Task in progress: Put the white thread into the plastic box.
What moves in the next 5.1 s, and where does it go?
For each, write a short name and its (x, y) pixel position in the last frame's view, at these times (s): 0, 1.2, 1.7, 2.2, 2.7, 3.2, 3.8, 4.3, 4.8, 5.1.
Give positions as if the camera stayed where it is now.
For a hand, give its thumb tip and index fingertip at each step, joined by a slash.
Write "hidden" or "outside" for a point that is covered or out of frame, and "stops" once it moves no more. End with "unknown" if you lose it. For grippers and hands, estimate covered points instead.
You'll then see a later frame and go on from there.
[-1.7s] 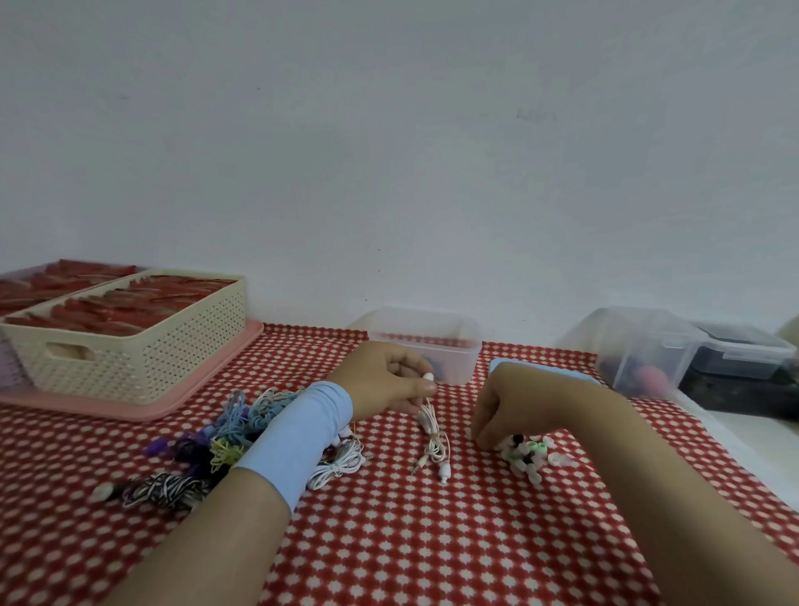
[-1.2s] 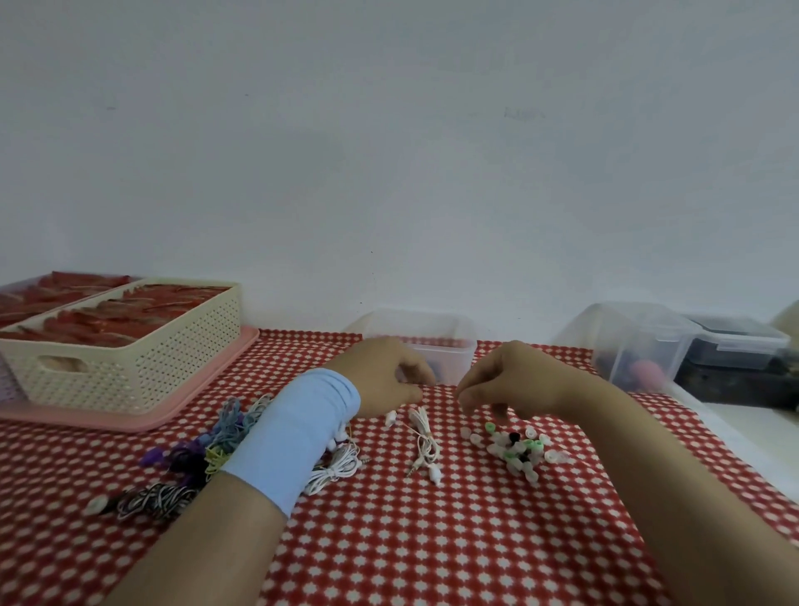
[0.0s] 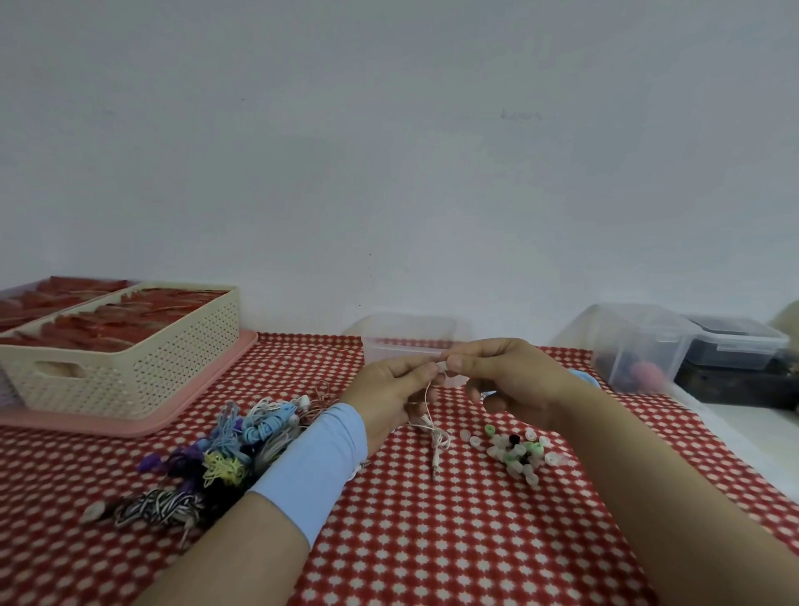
white earphone cord: (436, 431) (434, 430) (433, 429) (427, 428) (425, 432) (423, 430) (433, 448) (416, 421) (421, 299) (414, 282)
left hand: (437, 369)/(449, 366) (431, 370)/(440, 372) (434, 371)/(446, 375) (430, 367)/(441, 365) (429, 366)/(438, 366) (437, 376)/(447, 374) (435, 379)/(427, 379) (397, 444)/(414, 407) (394, 316)/(421, 303) (401, 290)/(421, 283)
right hand: (447, 367)/(438, 368) (455, 368)/(446, 365) (450, 374)/(436, 373) (442, 368)/(433, 359) (440, 361)/(433, 362) (444, 376)/(431, 378) (443, 385)/(443, 379) (425, 434)/(414, 404) (427, 298)/(432, 299) (432, 282)/(437, 286)

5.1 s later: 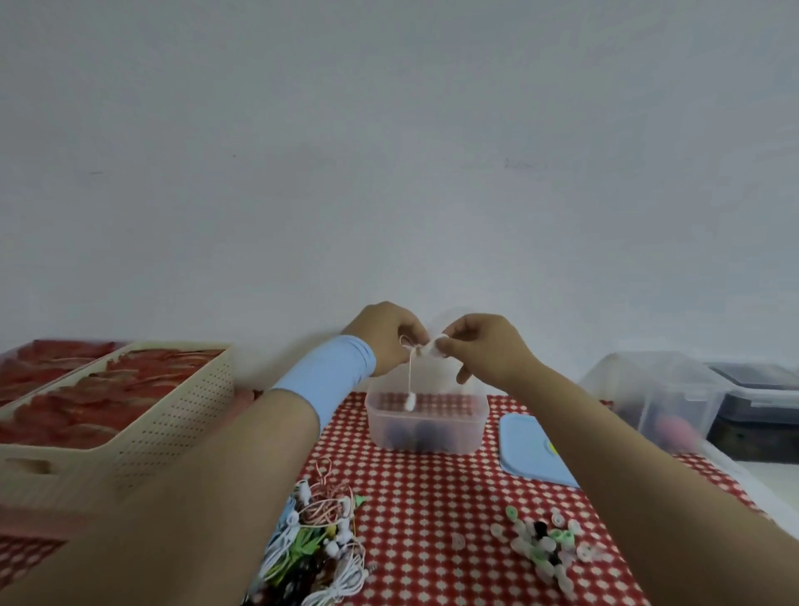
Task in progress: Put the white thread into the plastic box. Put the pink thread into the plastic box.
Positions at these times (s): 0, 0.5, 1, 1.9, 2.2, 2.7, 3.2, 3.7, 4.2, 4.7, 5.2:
white earphone cord: (422, 352) (425, 417) (425, 417) (425, 417) hidden hidden hidden hidden hidden hidden hidden
pink earphone cord: (325, 502) (325, 502) (325, 502) (317, 447) (325, 394) (334, 407) (351, 403) (345, 436) (346, 443) (376, 415) (461, 405)
left hand: (406, 352)/(429, 345) (378, 382)/(398, 384) (319, 485)/(319, 482) (306, 435)/(312, 413) (322, 399)/(304, 347) (325, 405)/(349, 389) (324, 478)/(325, 451) (308, 465)/(313, 473) (311, 440)/(320, 466) (286, 431)/(291, 452) (431, 409)/(439, 405)
right hand: (440, 342)/(445, 346) (425, 378)/(419, 372) (319, 521)/(316, 493) (327, 446)/(328, 449) (330, 416)/(329, 400) (323, 439)/(327, 457) (336, 432)/(340, 422) (344, 469)/(339, 444) (342, 486)/(340, 475) (361, 444)/(366, 434) (462, 432)/(453, 417)

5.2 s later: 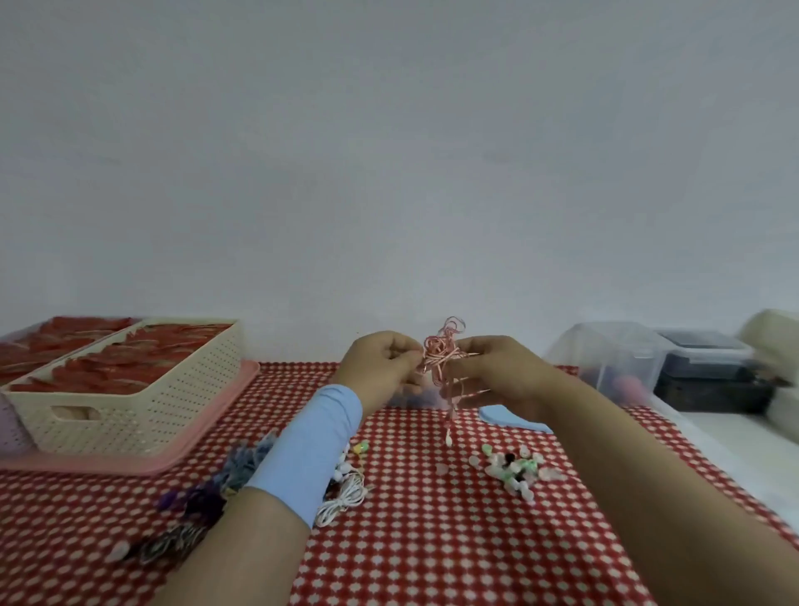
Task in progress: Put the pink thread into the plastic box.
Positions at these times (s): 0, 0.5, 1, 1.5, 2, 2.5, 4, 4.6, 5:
pink earphone cord: (441, 351) (415, 421) (436, 441) (434, 416) (415, 422) (416, 420) (423, 433) (428, 437) (428, 439)
small translucent ear tip: hidden hidden hidden hidden (453, 440) (453, 440) (441, 387) stops
left hand: (417, 357)/(423, 354) (406, 379)/(420, 379) (431, 431)/(440, 429) (446, 417)/(443, 411) (420, 384)/(433, 383) (412, 372)/(425, 369) (426, 383)/(438, 384) (428, 386)/(442, 391) (431, 388)/(445, 392)
right hand: (442, 376)/(435, 366) (446, 404)/(439, 404) (468, 448)/(459, 441) (461, 419)/(452, 412) (462, 419)/(452, 400) (461, 433)/(455, 428) (444, 392)/(436, 387) (444, 385)/(432, 384) (443, 392)/(432, 388)

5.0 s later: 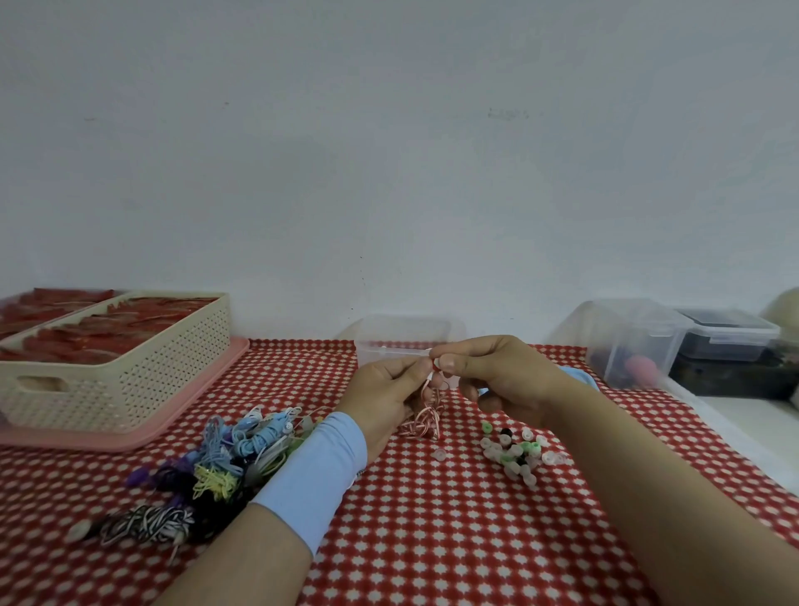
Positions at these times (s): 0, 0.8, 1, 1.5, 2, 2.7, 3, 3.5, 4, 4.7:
pink earphone cord: (423, 419) (422, 423) (426, 425) (434, 432) stops
right hand: (440, 367)/(428, 364) (446, 366)/(428, 367) (450, 366)/(431, 365) (452, 368)/(433, 370) (439, 364)/(432, 357) (447, 351)/(434, 341) (439, 362)/(432, 370) (440, 365)/(430, 369) (443, 362)/(427, 360) (437, 363)/(432, 351)

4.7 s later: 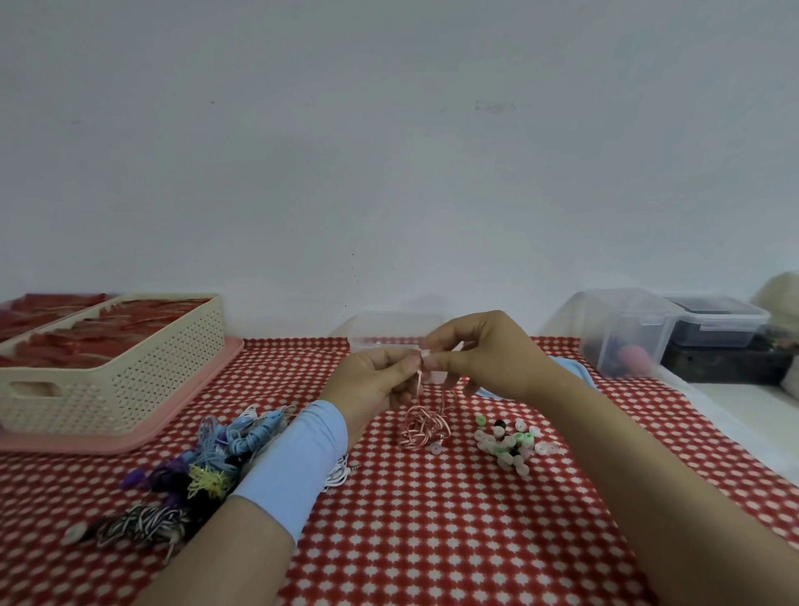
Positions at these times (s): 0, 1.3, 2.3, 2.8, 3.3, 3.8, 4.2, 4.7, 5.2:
small translucent ear tip: hidden hidden (443, 367) (428, 368) (435, 363) (427, 355) hidden hidden hidden
left hand: (418, 363)/(427, 360) (441, 382)/(450, 391) (408, 354)/(414, 348) (415, 362)/(423, 356) (412, 362)/(422, 357) (418, 360)/(432, 366) (424, 363)/(436, 369) stops
right hand: (429, 357)/(424, 346) (463, 418)/(456, 418) (446, 371)/(441, 367) (434, 365)/(432, 373) (438, 350)/(434, 357) (430, 350)/(415, 357) (428, 357)/(413, 360) stops

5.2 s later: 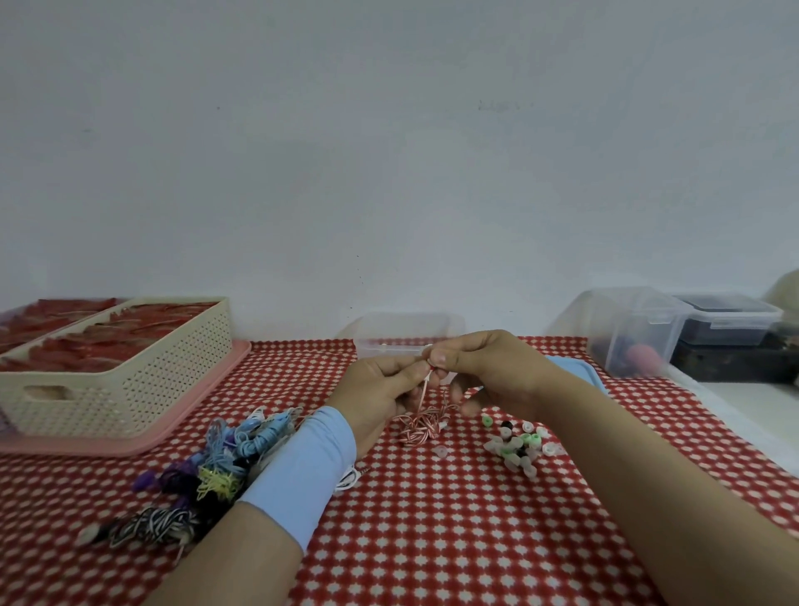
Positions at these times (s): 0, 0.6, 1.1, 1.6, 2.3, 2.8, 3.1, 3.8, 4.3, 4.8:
left hand: (428, 368)/(439, 374) (425, 373)/(433, 375) (434, 383)/(439, 378) (423, 372)/(427, 366) (427, 376)/(425, 361) (425, 366)/(429, 356) (425, 369)/(429, 359) (422, 357)/(433, 367) (421, 348)/(436, 363) (424, 358)/(432, 370)
right hand: (429, 360)/(421, 363) (435, 370)/(427, 369) (439, 384)/(429, 382) (432, 370)/(426, 365) (432, 367)/(426, 362) (435, 359)/(425, 359) (428, 364)/(423, 362) (438, 362)/(427, 353) (434, 362)/(428, 357) (428, 367)/(424, 368)

